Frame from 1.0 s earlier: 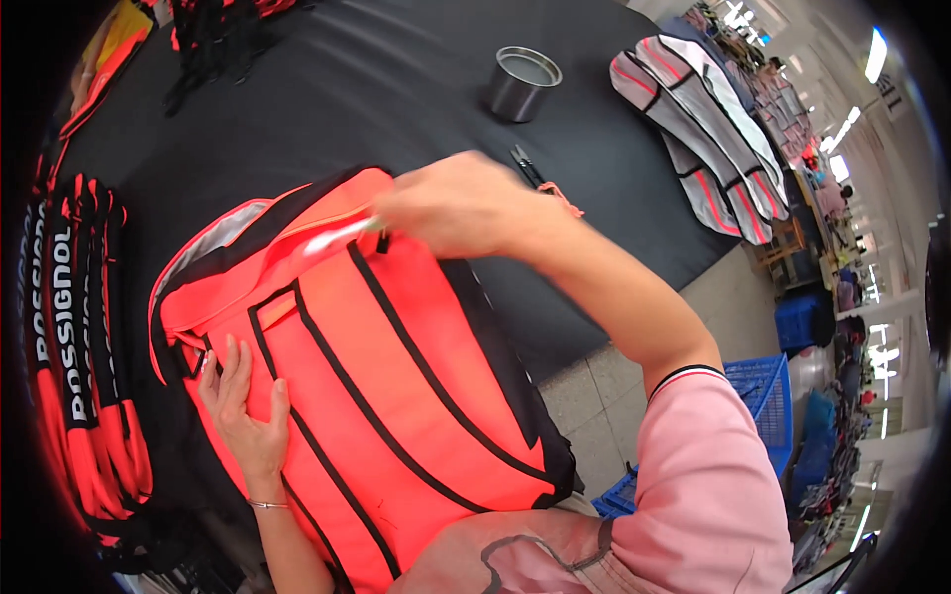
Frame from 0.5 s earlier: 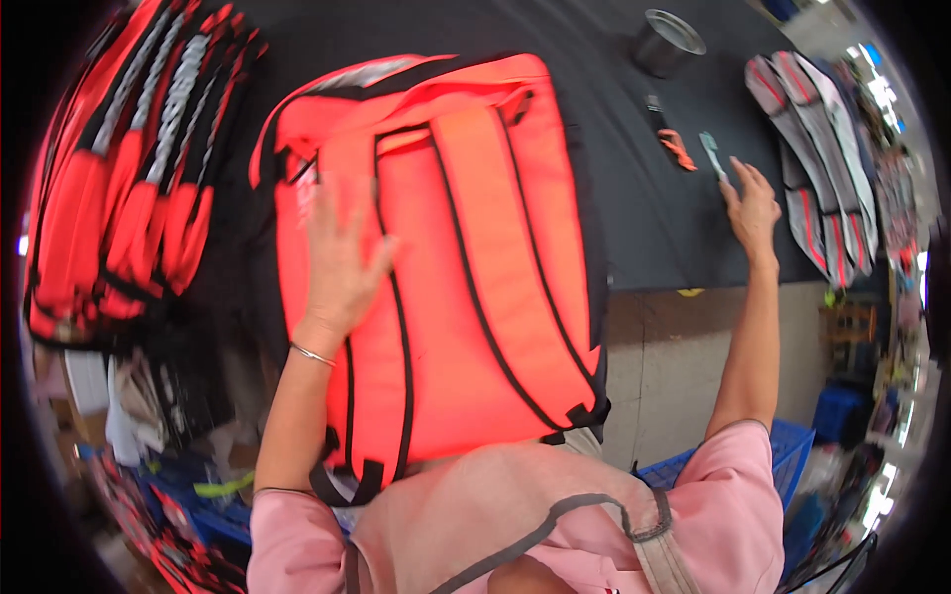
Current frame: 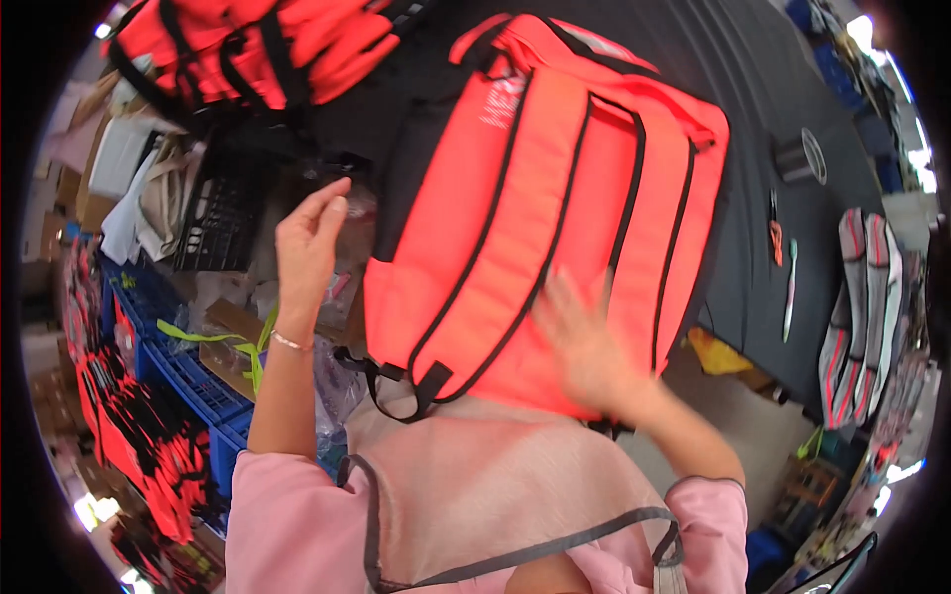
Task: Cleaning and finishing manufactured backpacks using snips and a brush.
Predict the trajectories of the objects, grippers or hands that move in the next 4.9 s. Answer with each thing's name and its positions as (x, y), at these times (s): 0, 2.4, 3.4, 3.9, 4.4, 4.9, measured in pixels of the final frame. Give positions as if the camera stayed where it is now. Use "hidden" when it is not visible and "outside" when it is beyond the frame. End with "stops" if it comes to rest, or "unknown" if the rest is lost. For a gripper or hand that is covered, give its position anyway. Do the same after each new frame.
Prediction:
neon red backpack with black trim: (550, 238) (687, 11) (566, 272) stops

